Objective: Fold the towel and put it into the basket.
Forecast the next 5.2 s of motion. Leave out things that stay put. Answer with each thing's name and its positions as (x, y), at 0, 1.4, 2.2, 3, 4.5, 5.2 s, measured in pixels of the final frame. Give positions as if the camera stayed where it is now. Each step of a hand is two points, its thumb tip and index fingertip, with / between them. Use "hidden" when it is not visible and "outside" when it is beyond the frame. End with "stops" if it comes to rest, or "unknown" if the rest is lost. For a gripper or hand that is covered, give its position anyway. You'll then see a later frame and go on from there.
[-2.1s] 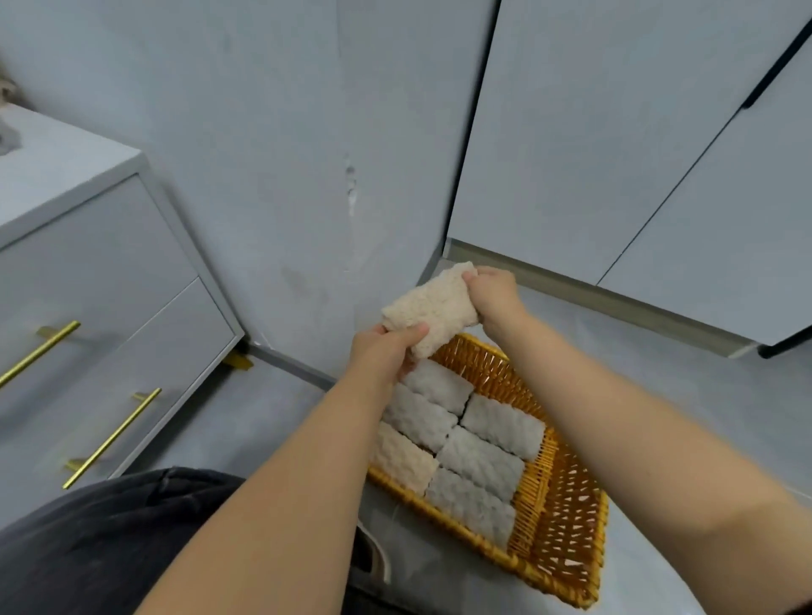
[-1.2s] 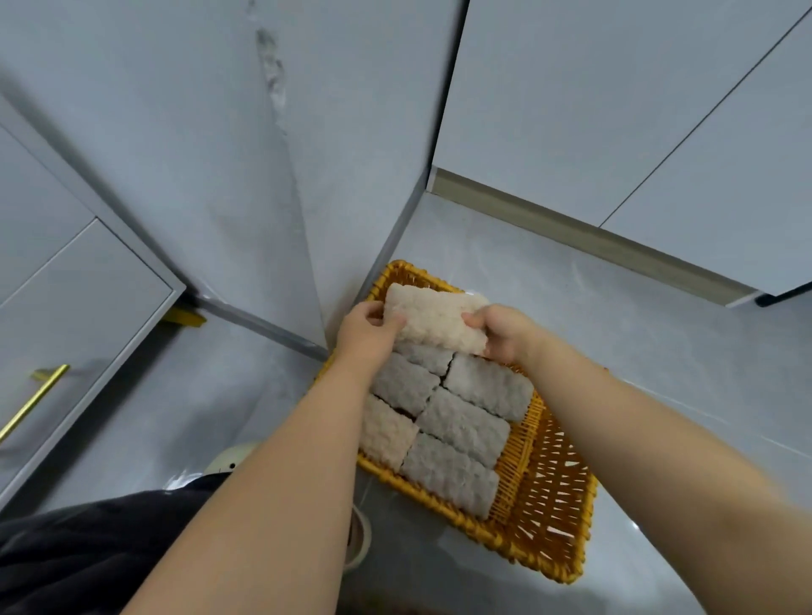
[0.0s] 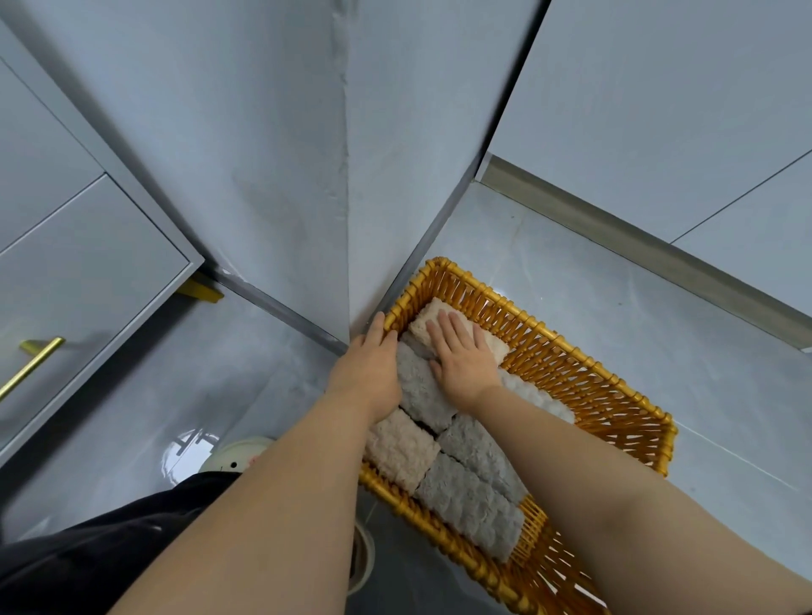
beige textured towel: (457, 332) (398, 456) hidden hidden hidden hidden
left hand: (384, 368)/(394, 316) outside unknown
right hand: (430, 355)/(431, 317) outside outside outside unknown

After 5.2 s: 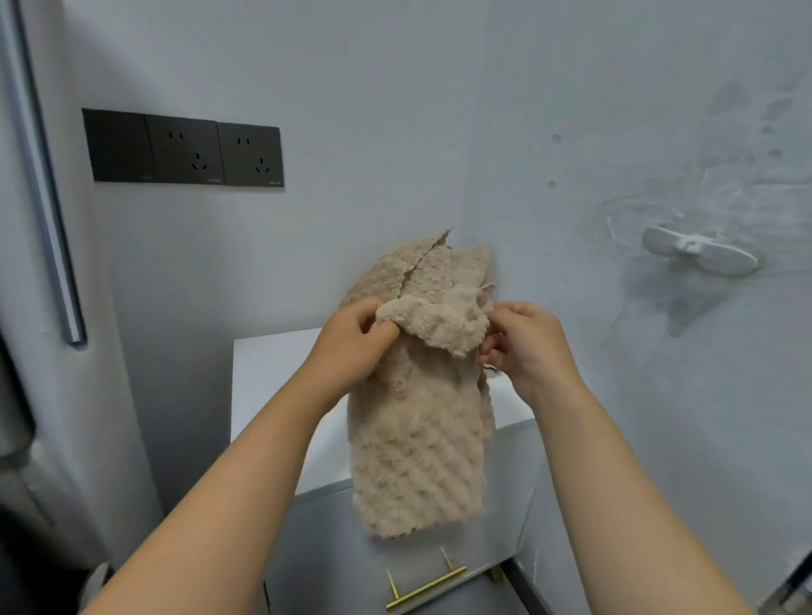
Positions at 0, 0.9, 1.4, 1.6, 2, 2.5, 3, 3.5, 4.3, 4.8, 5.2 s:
beige textured towel: (421, 406) (438, 443) (427, 451) (407, 441) (395, 391) (400, 381) (401, 395) (400, 399) (405, 402) (403, 411) (402, 423)
left hand: (403, 320)/(397, 331) (392, 404)/(371, 391) (351, 370)/(336, 369) (330, 370)/(323, 367) (304, 334)/(313, 331) (315, 346)/(317, 346) (310, 389)/(308, 387) (306, 431)/(299, 430) (375, 392)/(349, 406) (375, 394)/(350, 381) (371, 403)/(355, 396)
right hand: (483, 315)/(486, 311) (485, 368)/(511, 370) (499, 368)/(508, 366) (490, 357)/(488, 355) (462, 328)/(461, 342) (486, 333)/(487, 344) (492, 393)/(496, 391) (499, 436)/(500, 430) (479, 415)/(495, 422) (488, 417)/(503, 414) (512, 398)/(509, 395)

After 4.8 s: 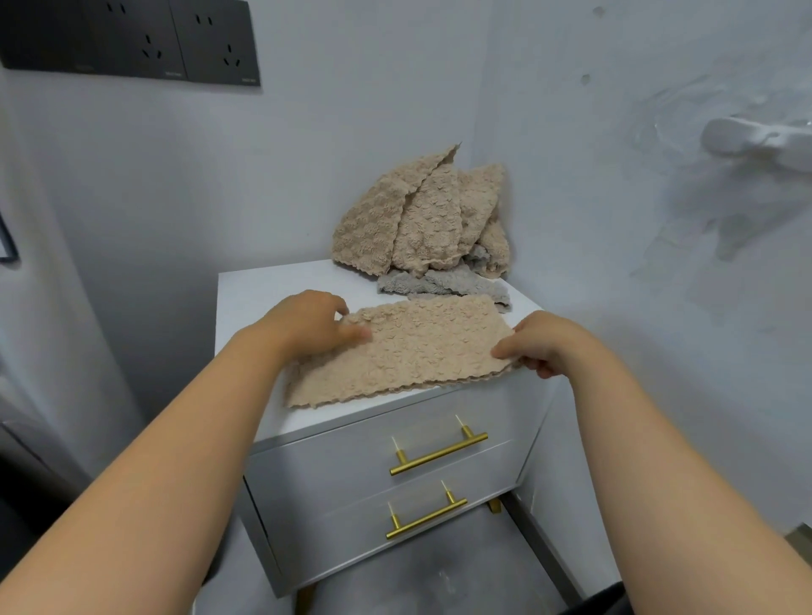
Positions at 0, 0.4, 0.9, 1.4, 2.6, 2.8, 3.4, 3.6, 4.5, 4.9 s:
beige textured towel: (403, 349) (401, 360) (401, 381) (437, 390) (417, 369) (417, 369) (416, 380) (417, 384) (407, 353) (397, 350)
left hand: (372, 329)/(345, 317) (367, 338)/(350, 332) (349, 362)/(359, 350) (403, 305)/(396, 320) (370, 303)/(363, 297) (367, 301)/(363, 291) (363, 319)/(371, 319) (378, 313)/(371, 325) (370, 293)/(350, 292) (358, 304)/(341, 297)
right hand: (497, 354)/(513, 352) (523, 335)/(520, 332) (510, 338)/(513, 340) (452, 301)/(457, 301) (436, 297)/(457, 292) (436, 297)/(446, 294) (449, 321)/(437, 315) (441, 306)/(436, 320) (415, 296)/(426, 290) (421, 314)/(425, 287)

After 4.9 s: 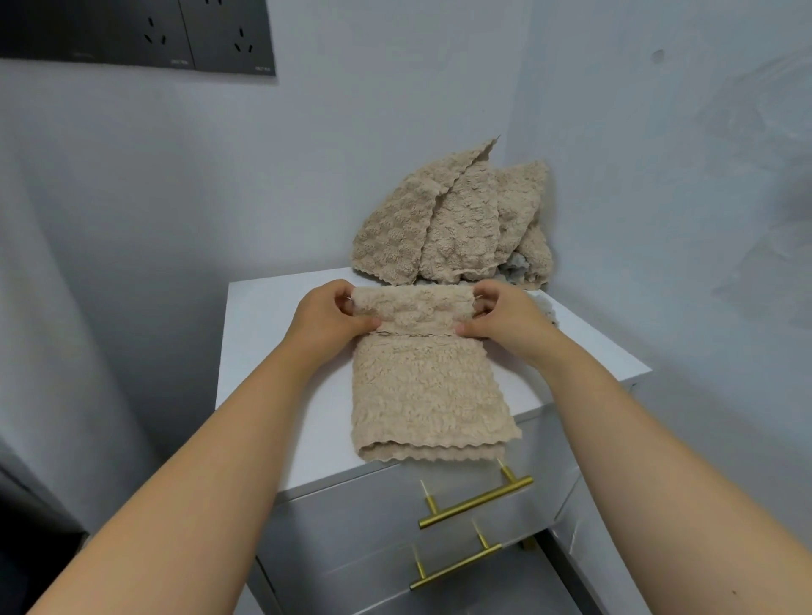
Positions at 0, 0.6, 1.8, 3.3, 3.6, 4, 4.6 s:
beige textured towel: (426, 374) (420, 370) (426, 367) (436, 362) (484, 375) outside outside
left hand: (382, 321)/(363, 312) (361, 342)/(366, 326) (394, 352)/(380, 337) (415, 368)/(406, 346) (440, 365)/(430, 340) (632, 457)/(625, 409) outside
right hand: (454, 333)/(459, 301) (458, 330)/(458, 312) (442, 350)/(452, 322) (441, 366)/(450, 347) (475, 347)/(477, 342) (649, 427)/(639, 421) outside

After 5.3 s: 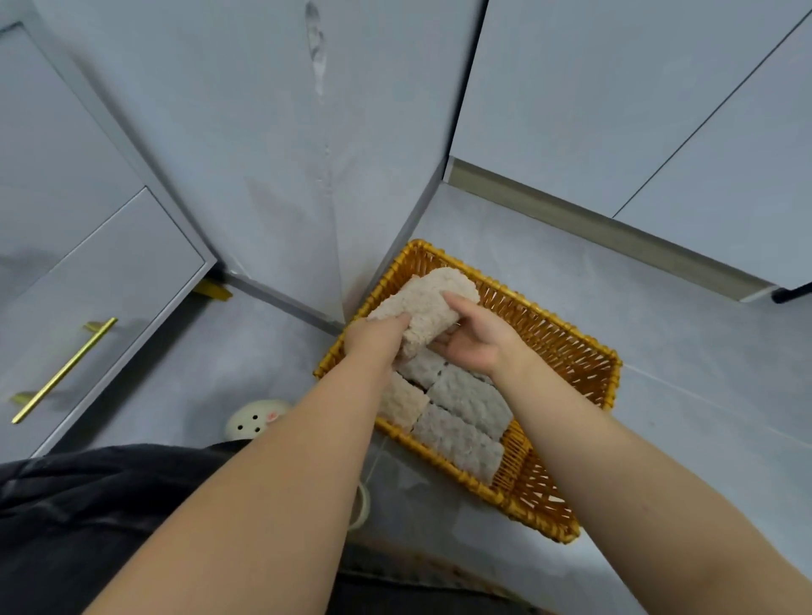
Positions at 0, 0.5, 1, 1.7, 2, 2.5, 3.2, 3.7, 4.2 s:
beige textured towel: (422, 308) (546, 426) (515, 459) (504, 499) (504, 499) hidden hidden hidden hidden
left hand: (415, 312)/(392, 321) (447, 351)/(449, 350) (452, 359)/(455, 360) (326, 301)/(339, 308) (115, 203)/(144, 212) outside outside outside unknown
right hand: (438, 295)/(426, 298) (546, 382)/(555, 379) (523, 429)/(534, 428) (384, 313)/(380, 296) (236, 221)/(230, 184) outside outside outside unknown

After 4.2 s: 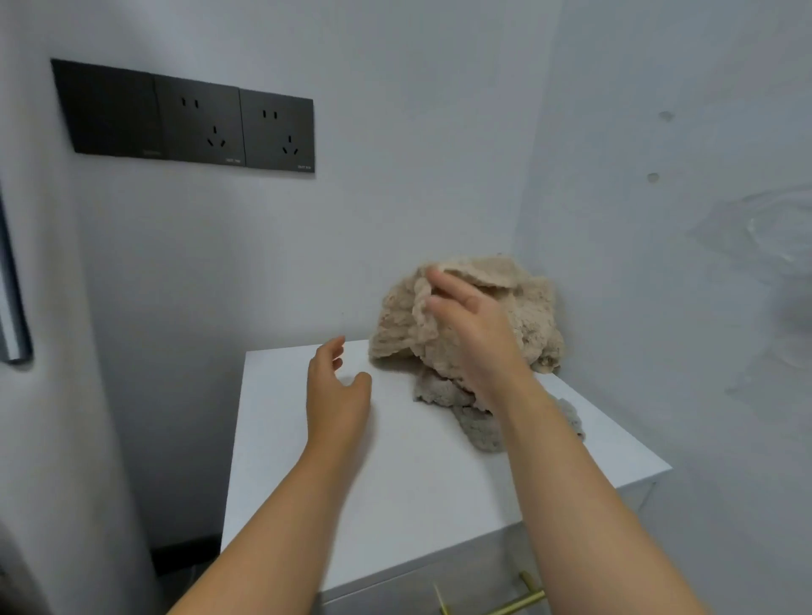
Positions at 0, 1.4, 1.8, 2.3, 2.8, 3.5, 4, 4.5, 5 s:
beige textured towel: (450, 323) (477, 436) (487, 435) (458, 481) (430, 457) (427, 450) (420, 468) (447, 468) (450, 464)
left hand: (361, 371)/(344, 333) (393, 434)/(375, 409) (408, 402)/(404, 408) (364, 339)/(358, 344) (322, 353)/(331, 358) (301, 372)/(313, 373) (289, 413)/(303, 436) (446, 487)/(427, 443) (464, 518)/(436, 431)
right hand: (426, 300)/(428, 268) (517, 348)/(507, 329) (521, 297)/(512, 298) (577, 326)/(585, 338) (533, 337)/(532, 361) (569, 396)/(558, 408) (590, 489)/(579, 508) (550, 497)/(585, 533) (565, 481)/(580, 507)

